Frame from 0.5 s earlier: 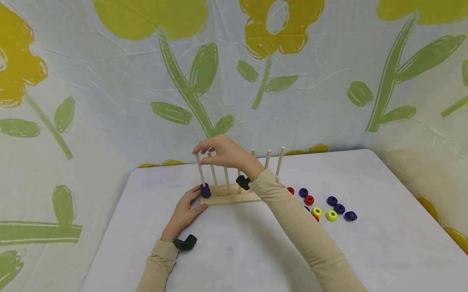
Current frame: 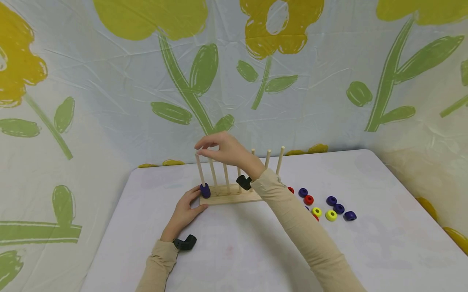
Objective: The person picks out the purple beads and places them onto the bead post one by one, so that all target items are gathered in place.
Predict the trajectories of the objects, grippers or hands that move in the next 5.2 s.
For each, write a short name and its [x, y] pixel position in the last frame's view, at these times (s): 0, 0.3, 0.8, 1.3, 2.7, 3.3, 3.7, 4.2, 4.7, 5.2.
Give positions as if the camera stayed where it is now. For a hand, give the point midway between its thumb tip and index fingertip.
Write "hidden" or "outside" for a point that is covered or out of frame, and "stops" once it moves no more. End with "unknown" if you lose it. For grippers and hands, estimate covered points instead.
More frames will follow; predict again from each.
purple bead: [303, 192] [303, 192] [303, 192] [303, 192] [303, 192] [302, 192] [302, 192] [303, 187] [302, 178] [300, 169]
right hand: [197, 151] [201, 145] [216, 140] [247, 141] [303, 179] [304, 192] [304, 193] [304, 189] [302, 178] [300, 169]

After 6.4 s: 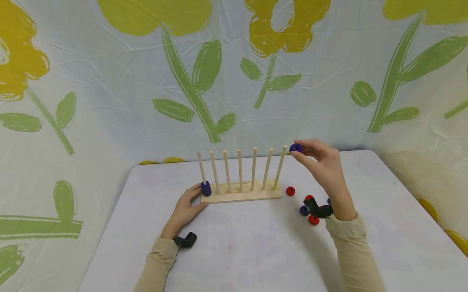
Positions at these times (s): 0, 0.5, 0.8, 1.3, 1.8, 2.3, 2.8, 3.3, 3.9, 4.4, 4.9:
purple bead: [296, 148] [282, 137] [269, 131] [246, 126] [220, 127] [202, 138] [198, 149] [199, 153] [199, 160] [204, 182] [204, 182]
right hand: [296, 150] [281, 138] [268, 132] [244, 127] [220, 128] [203, 137] [198, 149] [198, 154] [198, 156] [198, 156] [200, 146]

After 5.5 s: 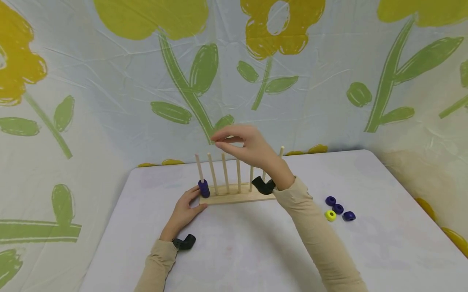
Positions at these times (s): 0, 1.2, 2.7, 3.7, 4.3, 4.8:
purple bead: [305, 208] [305, 208] [302, 210] [297, 207] [295, 201] [292, 194]
right hand: [216, 143] [302, 166] [302, 213] [297, 210] [295, 204] [290, 196]

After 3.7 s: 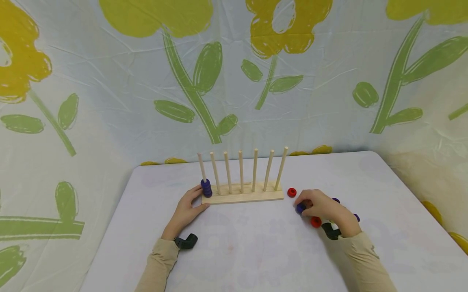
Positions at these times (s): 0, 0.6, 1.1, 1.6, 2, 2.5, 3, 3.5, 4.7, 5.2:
purple bead: [301, 208] [299, 202] [296, 195] [291, 190] [288, 187] [286, 180] [280, 166] [261, 150] [209, 136] [200, 146]
right hand: [300, 211] [298, 205] [294, 198] [290, 192] [287, 190] [285, 183] [277, 168] [258, 152] [209, 136] [200, 146]

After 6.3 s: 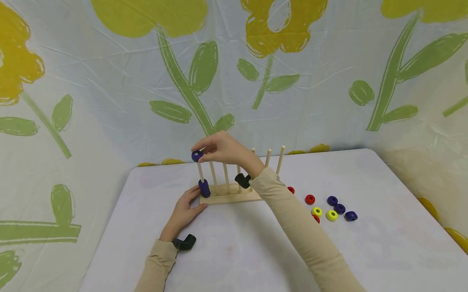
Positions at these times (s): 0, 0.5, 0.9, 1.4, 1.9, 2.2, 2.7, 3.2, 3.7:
purple bead: [197, 156] [198, 158] [202, 179] stops
right hand: [196, 156] [196, 158] [196, 159] [196, 155] [198, 143] [205, 142] [236, 142] [285, 140] [328, 153]

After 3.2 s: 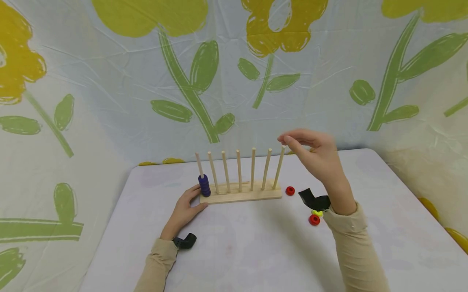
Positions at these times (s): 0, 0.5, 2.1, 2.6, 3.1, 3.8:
purple bead: [332, 199] [332, 199] [332, 200] [332, 199] [331, 194] [328, 185]
right hand: [285, 139] [328, 152] [332, 201] [332, 200] [329, 196] [328, 185]

